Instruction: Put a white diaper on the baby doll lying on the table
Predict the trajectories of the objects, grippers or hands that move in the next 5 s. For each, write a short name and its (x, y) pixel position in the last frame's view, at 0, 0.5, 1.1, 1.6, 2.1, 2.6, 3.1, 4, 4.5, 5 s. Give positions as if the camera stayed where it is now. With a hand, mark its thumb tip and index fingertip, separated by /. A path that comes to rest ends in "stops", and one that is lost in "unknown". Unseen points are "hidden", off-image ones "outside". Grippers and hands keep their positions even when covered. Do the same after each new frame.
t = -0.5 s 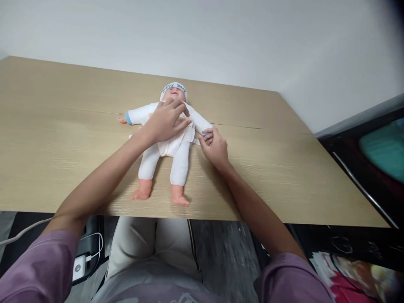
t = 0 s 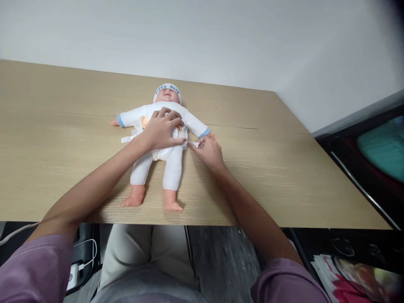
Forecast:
left hand: (185, 141)/(184, 128) (182, 141)/(184, 123) (175, 128)/(177, 108) (140, 133)/(141, 131) (133, 136)/(123, 140) (150, 114)/(150, 125) (151, 122)/(146, 126) (157, 160)/(145, 159) (158, 153)/(149, 157) (157, 154)/(150, 156)
right hand: (189, 143)/(198, 147) (180, 123)/(188, 134) (179, 142)/(173, 125) (169, 128)/(167, 116) (146, 129)/(143, 112) (148, 128)/(142, 110) (155, 123)/(146, 111) (168, 164)/(169, 163) (165, 159)/(165, 158) (162, 166)/(163, 159)

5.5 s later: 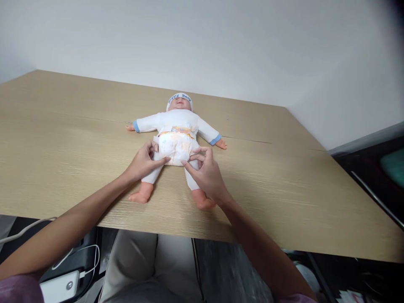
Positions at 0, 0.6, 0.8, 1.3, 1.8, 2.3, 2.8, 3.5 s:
baby doll in white outfit: (176, 135) (176, 135) (176, 135) (176, 135) (176, 135) (178, 136) (204, 271) outside
white diaper with orange print: (175, 146) (176, 148) (175, 149) (176, 148) (177, 149) (177, 147) outside outside
left hand: (170, 159)/(157, 152) (171, 157)/(170, 155) (171, 156)/(170, 154) (171, 155)/(171, 152) (166, 159)/(164, 152) (158, 128)/(153, 120) (137, 262)/(131, 246) outside
right hand: (183, 161)/(193, 156) (184, 161)/(191, 163) (183, 161)/(188, 164) (183, 160)/(187, 165) (190, 168)/(191, 165) (199, 133)/(205, 127) (226, 201)/(220, 185) (193, 265)/(194, 262)

